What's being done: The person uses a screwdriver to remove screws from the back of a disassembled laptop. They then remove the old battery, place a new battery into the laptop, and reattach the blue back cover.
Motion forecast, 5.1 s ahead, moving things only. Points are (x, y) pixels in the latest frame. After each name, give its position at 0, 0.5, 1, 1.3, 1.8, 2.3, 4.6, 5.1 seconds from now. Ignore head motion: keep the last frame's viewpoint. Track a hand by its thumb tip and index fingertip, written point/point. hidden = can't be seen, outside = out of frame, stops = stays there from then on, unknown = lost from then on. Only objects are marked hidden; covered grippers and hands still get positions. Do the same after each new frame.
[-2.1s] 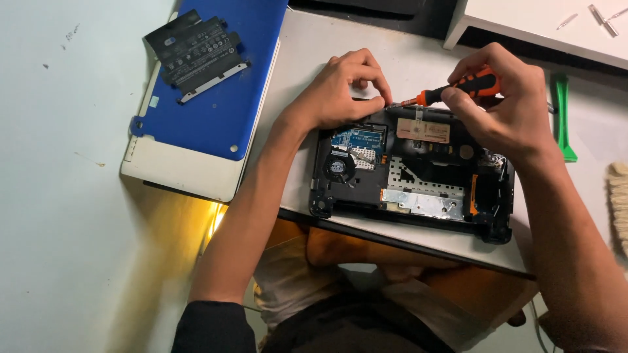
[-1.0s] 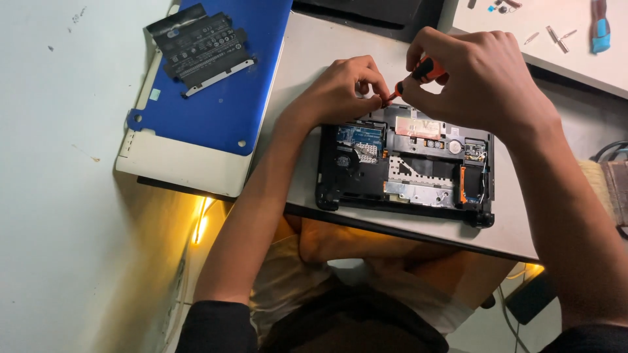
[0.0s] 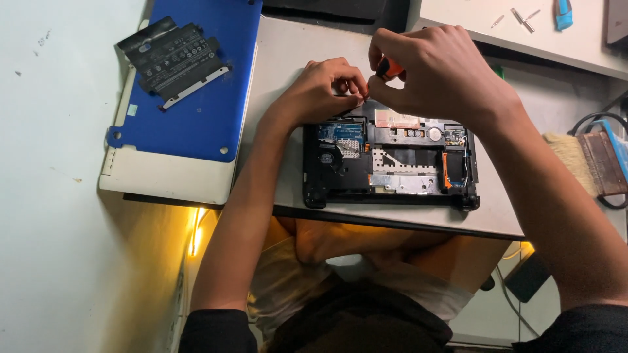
orange and black screwdriver: (387, 70) (395, 78) (399, 87) (393, 65) (377, 49) (382, 75) hidden (377, 66)
left hand: (363, 101)/(367, 99) (363, 102)/(367, 102) (364, 102)/(366, 100) (353, 92)/(368, 91) (375, 85)/(373, 80) (391, 95)/(381, 69) (355, 73)/(373, 73) (359, 76)/(375, 75)
right hand: (377, 79)/(384, 66) (379, 88)/(391, 72) (390, 90)/(396, 80) (379, 79)/(387, 54) (371, 55)/(370, 28) (360, 44)/(430, 63) unknown

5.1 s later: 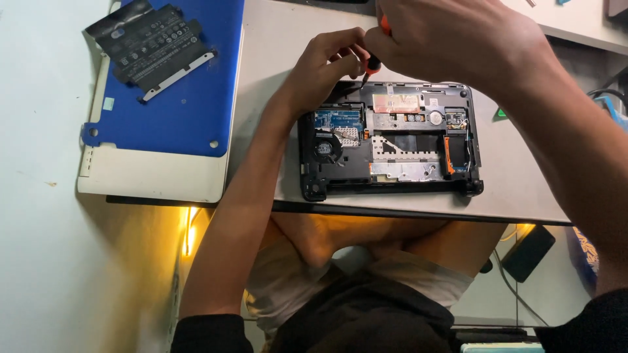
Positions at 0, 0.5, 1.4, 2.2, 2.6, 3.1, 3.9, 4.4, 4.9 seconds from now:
orange and black screwdriver: (377, 51) (374, 43) (380, 49) (453, 54) (434, 59) (441, 63) (449, 59) stops
black labelled battery-like cover with metal bracket: (153, 47) (153, 47) (153, 47) (153, 47) (176, 35) (416, 143) (438, 160) (440, 156) (423, 149)
left hand: (357, 63)/(373, 61) (365, 60)/(375, 62) (356, 56)/(372, 67) (353, 57)/(350, 56) (241, 78)/(205, 51) (420, 141)/(426, 133) (461, 186)/(477, 188) (463, 183)/(476, 183) (391, 175)/(385, 158)
right hand: (376, 27)/(413, 29) (365, 49)/(389, 31) (377, 55)/(393, 23) (450, 66)/(464, 50) (439, 71)/(435, 49) (438, 69)/(442, 54) (439, 149)/(433, 135) (454, 148)/(443, 135) (441, 126)/(436, 120)

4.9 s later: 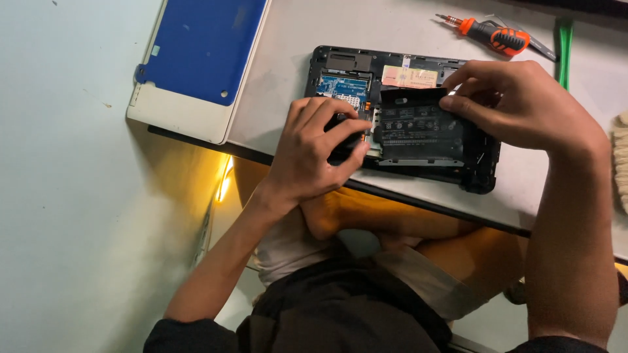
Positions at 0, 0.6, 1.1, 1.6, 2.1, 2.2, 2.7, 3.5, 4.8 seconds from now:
black labelled battery-like cover with metal bracket: (420, 127) (426, 122) (415, 126) (413, 126) (412, 127) (413, 127) (412, 125) (407, 119) (385, 120)
opened black laptop: (402, 116) (402, 116) (402, 116) (402, 116) (402, 116) (402, 116) (402, 116) (395, 114) (374, 109)
left hand: (369, 145)/(367, 127) (383, 154)/(382, 148) (370, 156)/(369, 149) (371, 157)/(369, 150) (372, 156)/(367, 147) (371, 156)/(368, 149) (363, 160)/(364, 140) (403, 85)/(397, 78) (380, 86)/(380, 79)
right hand: (446, 105)/(445, 99) (455, 98)/(458, 92) (441, 102)/(443, 96) (444, 99)/(448, 93) (435, 109)/(437, 107) (437, 108)/(439, 107) (440, 107)/(445, 81) (449, 159)/(456, 158) (418, 171)/(426, 161)

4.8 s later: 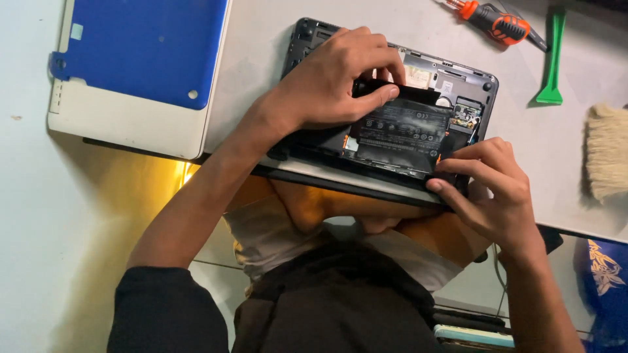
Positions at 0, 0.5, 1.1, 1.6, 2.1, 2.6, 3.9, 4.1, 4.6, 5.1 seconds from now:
black labelled battery-like cover with metal bracket: (402, 132) (418, 127) (429, 126) stops
opened black laptop: (381, 114) (398, 125) (406, 122) stops
left hand: (395, 94)/(397, 87) (388, 101)/(379, 94) (400, 106)/(404, 88) (401, 108)/(404, 101) (404, 110)/(405, 100) (402, 113)/(402, 99) stops
right hand: (432, 181)/(440, 170) (464, 160)/(465, 152) (474, 164)/(474, 153) (477, 160)/(475, 150) (482, 161)/(482, 156) (476, 169)/(478, 165) (474, 163)/(480, 162) (475, 164)/(480, 161) (473, 165)/(476, 163) (466, 168)/(471, 162)

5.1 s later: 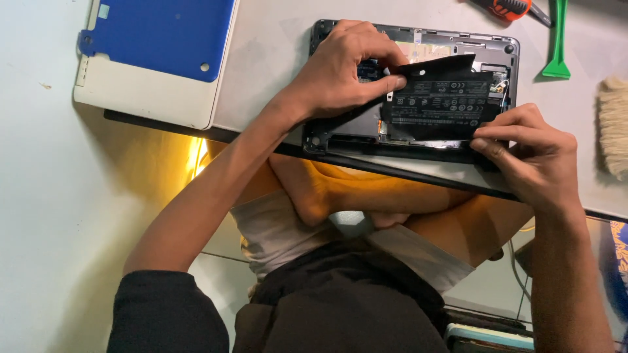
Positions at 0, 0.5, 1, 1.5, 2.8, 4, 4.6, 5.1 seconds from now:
black labelled battery-like cover with metal bracket: (437, 101) (442, 105) (441, 106) (438, 108) (435, 113) outside (540, 4) (552, 8)
left hand: (403, 83)/(401, 72) (407, 83)/(407, 72) (406, 79)/(408, 68) (369, 41)/(383, 43) (402, 80)/(403, 55) outside outside outside
right hand: (472, 143)/(477, 136) (483, 142)/(485, 130) (493, 86)/(491, 61) (486, 87)/(483, 81) (490, 104)/(481, 78) outside outside outside

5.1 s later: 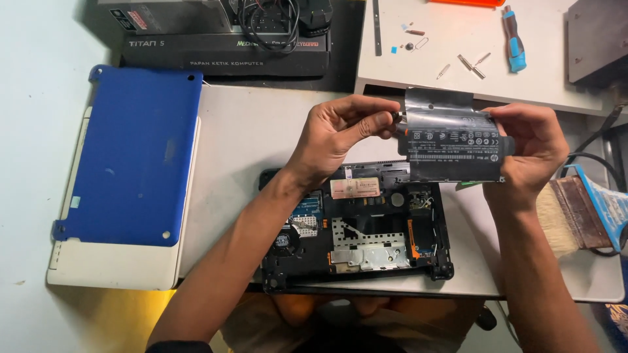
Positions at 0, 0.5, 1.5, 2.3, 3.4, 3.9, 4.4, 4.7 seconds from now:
black labelled battery-like cover with metal bracket: (451, 139) (451, 140) (438, 142) (445, 145) (455, 106) (457, 109) (453, 108) (452, 109)
left hand: (388, 122)/(397, 107) (388, 120)/(395, 106) (386, 124)/(393, 103) (385, 127)/(389, 111) (375, 110)/(389, 92) (376, 112)/(387, 93) (376, 113)/(384, 95) (376, 116)/(384, 100)
right hand: (490, 117)/(499, 115) (496, 121)/(504, 116) (485, 138)/(468, 121) (440, 159)/(441, 162) (440, 155)/(449, 166) (451, 151)/(459, 166) stops

